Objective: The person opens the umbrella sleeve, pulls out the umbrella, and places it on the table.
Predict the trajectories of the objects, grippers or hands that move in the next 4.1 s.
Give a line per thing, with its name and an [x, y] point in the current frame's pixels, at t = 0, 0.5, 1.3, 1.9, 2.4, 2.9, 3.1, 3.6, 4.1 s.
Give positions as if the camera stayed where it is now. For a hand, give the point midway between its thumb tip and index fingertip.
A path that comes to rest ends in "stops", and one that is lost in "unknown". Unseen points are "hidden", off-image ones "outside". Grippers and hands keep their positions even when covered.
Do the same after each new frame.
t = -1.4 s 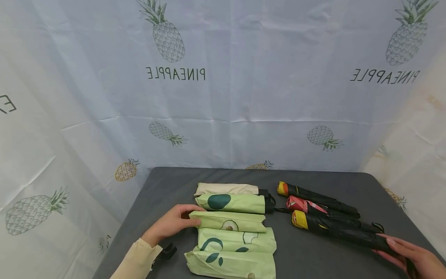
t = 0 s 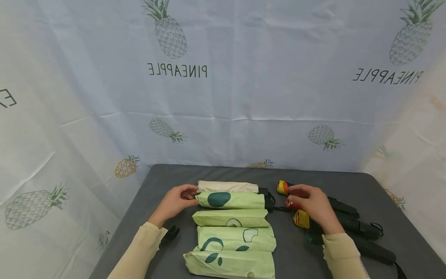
green sleeve with dark avocado print: [231, 201] [231, 199] [231, 200] [230, 187] [230, 187] [228, 187] stops
black umbrella with green tip: [270, 201] [268, 202] [269, 202] [274, 192] stops
left hand: [197, 198] [201, 202] [201, 202] [198, 189] stops
right hand: [292, 196] [270, 207] [270, 206] [273, 193] stops

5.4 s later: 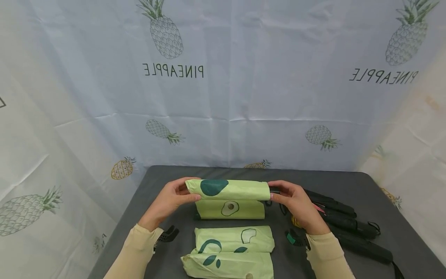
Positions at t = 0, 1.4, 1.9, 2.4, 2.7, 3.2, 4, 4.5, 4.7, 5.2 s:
green sleeve with dark avocado print: [229, 189] [230, 190] [230, 191] [230, 191] [231, 191] [231, 193] [229, 198] [229, 203] stops
black umbrella with green tip: [274, 191] [275, 191] [276, 191] [276, 191] [276, 191] [277, 193] [279, 203] [285, 207] [286, 209] [290, 211]
left hand: [199, 190] [201, 191] [201, 191] [200, 191] [201, 191] [200, 193] [197, 197] [197, 200] stops
right hand: [269, 191] [270, 191] [271, 191] [271, 191] [272, 191] [272, 192] [289, 198] [303, 204] [307, 206] [316, 210]

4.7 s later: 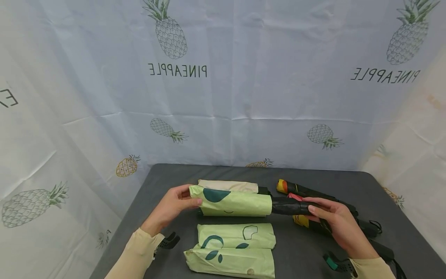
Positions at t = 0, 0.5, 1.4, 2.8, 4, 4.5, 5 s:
green sleeve with dark avocado print: [231, 201] [232, 204] [231, 208] [228, 215] stops
black umbrella with green tip: [287, 206] [292, 208] [316, 223] [335, 246] [307, 232] stops
black umbrella with loop strap: [263, 190] [263, 190] [263, 190] [263, 190] [262, 184] [270, 182] [277, 196]
left hand: [201, 198] [200, 198] [198, 203] [188, 191] [202, 185] [200, 184] [202, 195]
right hand: [308, 204] [317, 207] [352, 225] [362, 244] [260, 187] [267, 182] [275, 194]

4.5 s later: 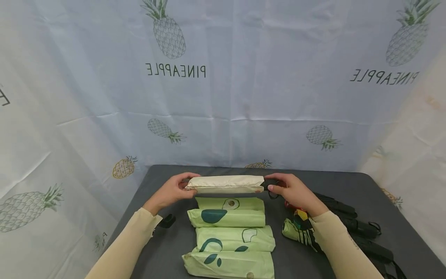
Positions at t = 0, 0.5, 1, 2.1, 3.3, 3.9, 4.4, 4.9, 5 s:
cream umbrella sleeve: [225, 184] [228, 195] [229, 196] [230, 197] [227, 195] [225, 194] stops
black umbrella with loop strap: [270, 184] [276, 198] [277, 198] [278, 199] [279, 197] stops
left hand: [198, 186] [201, 197] [201, 197] [201, 198] [198, 196] [197, 195] stops
right hand: [267, 184] [274, 196] [274, 197] [278, 196] [286, 191] [289, 190] [293, 189] stops

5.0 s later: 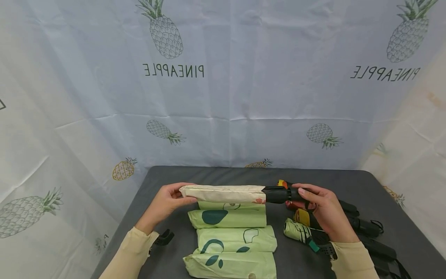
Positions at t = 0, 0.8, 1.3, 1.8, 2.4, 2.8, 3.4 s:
cream umbrella sleeve: [223, 194] [221, 193] [220, 192] [219, 190] [218, 190] stops
left hand: [194, 195] [193, 194] [192, 194] [190, 193] [190, 192] [189, 192] [186, 191]
right hand: [297, 188] [302, 187] [305, 186] [308, 186] [311, 185] [314, 185] [321, 185]

